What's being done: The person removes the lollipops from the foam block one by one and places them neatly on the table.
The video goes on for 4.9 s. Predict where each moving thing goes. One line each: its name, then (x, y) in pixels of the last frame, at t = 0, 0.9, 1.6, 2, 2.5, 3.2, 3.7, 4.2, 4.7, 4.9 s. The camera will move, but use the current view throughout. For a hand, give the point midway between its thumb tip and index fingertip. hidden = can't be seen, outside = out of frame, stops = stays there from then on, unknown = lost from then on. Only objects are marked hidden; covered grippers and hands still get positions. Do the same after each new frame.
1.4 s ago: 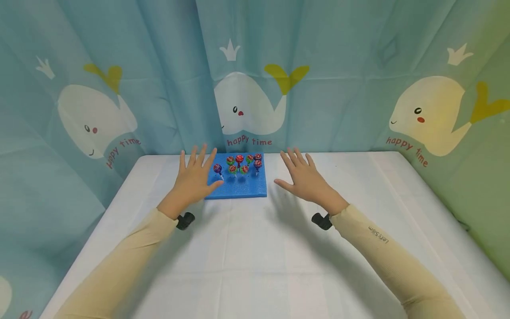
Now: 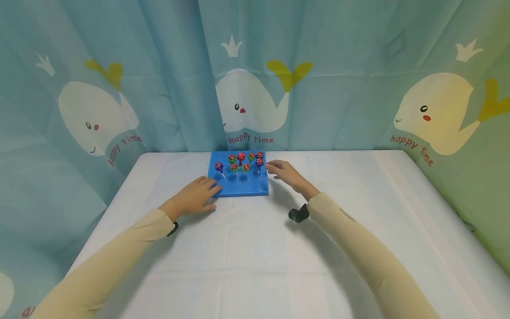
purple lollipop: (260, 163) (259, 163) (257, 165) (257, 166) (262, 159) (308, 151) (338, 166) (343, 177) stops
right hand: (266, 165) (261, 167) (257, 168) (257, 169) (264, 162) (307, 157) (339, 172) (347, 183) stops

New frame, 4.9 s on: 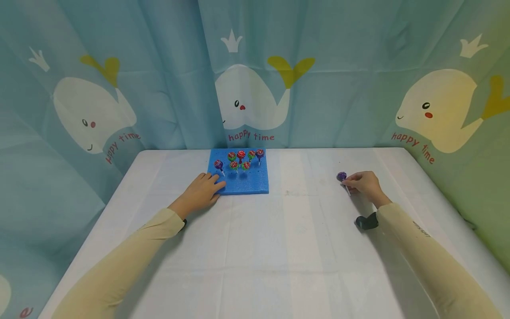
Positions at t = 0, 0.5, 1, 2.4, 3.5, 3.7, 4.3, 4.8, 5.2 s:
right hand: (346, 183) (346, 185) (347, 184) (275, 151) (260, 157) (260, 158) (259, 158) (261, 153) (261, 151)

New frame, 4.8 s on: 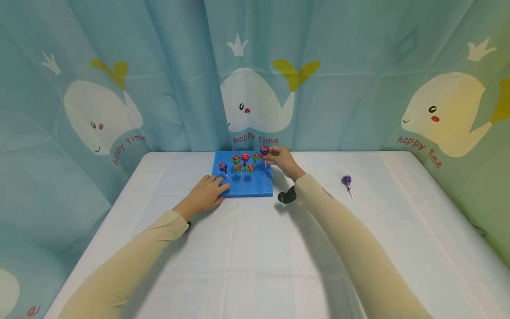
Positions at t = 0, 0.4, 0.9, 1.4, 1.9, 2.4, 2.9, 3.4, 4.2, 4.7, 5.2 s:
purple lollipop: (265, 152) (266, 148) (276, 145) (291, 146) (313, 148) (341, 151) (362, 159) (364, 168) (359, 178) stops
right hand: (265, 155) (265, 153) (274, 151) (289, 156) (311, 159) (340, 162) (361, 169) (364, 177) (363, 185) stops

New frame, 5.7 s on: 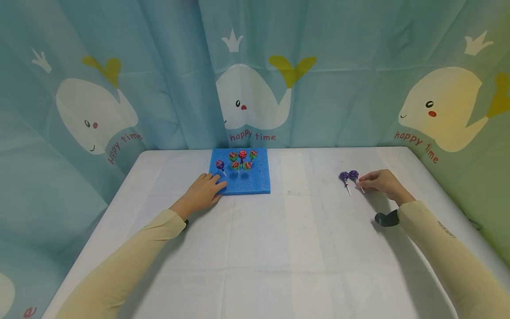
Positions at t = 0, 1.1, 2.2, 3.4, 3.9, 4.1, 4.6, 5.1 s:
green lollipop: (253, 155) (253, 155) (253, 155) (254, 155) (254, 155) (256, 152) (261, 148) (272, 150)
right hand: (360, 183) (337, 162) (262, 150) (252, 158) (253, 157) (252, 155) (259, 150) (269, 153)

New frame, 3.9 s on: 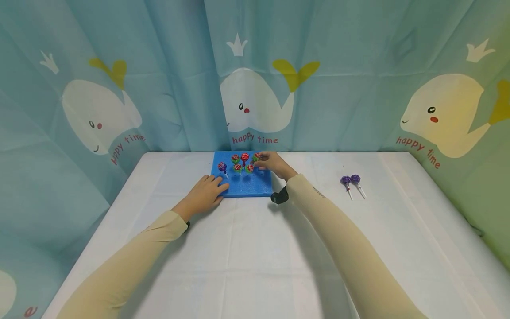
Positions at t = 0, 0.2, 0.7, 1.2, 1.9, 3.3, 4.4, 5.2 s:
green lollipop: (257, 158) (258, 154) (263, 150) (274, 152) (292, 160) (352, 164) (372, 173) (366, 179)
right hand: (255, 160) (254, 157) (261, 153) (271, 156) (290, 163) (351, 170) (372, 181) (371, 185)

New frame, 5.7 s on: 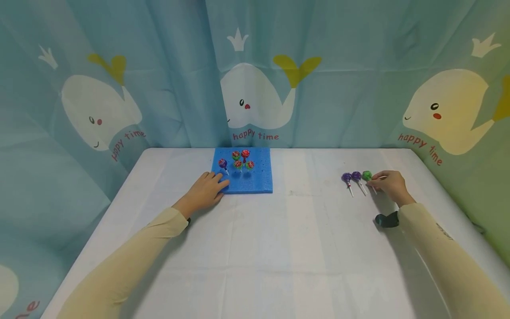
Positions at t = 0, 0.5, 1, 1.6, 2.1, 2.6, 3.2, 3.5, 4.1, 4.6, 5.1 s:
right hand: (372, 183) (373, 184) (374, 184) (375, 185) (373, 186) (374, 184) (377, 175) (365, 171) (314, 160) (279, 161) (258, 163)

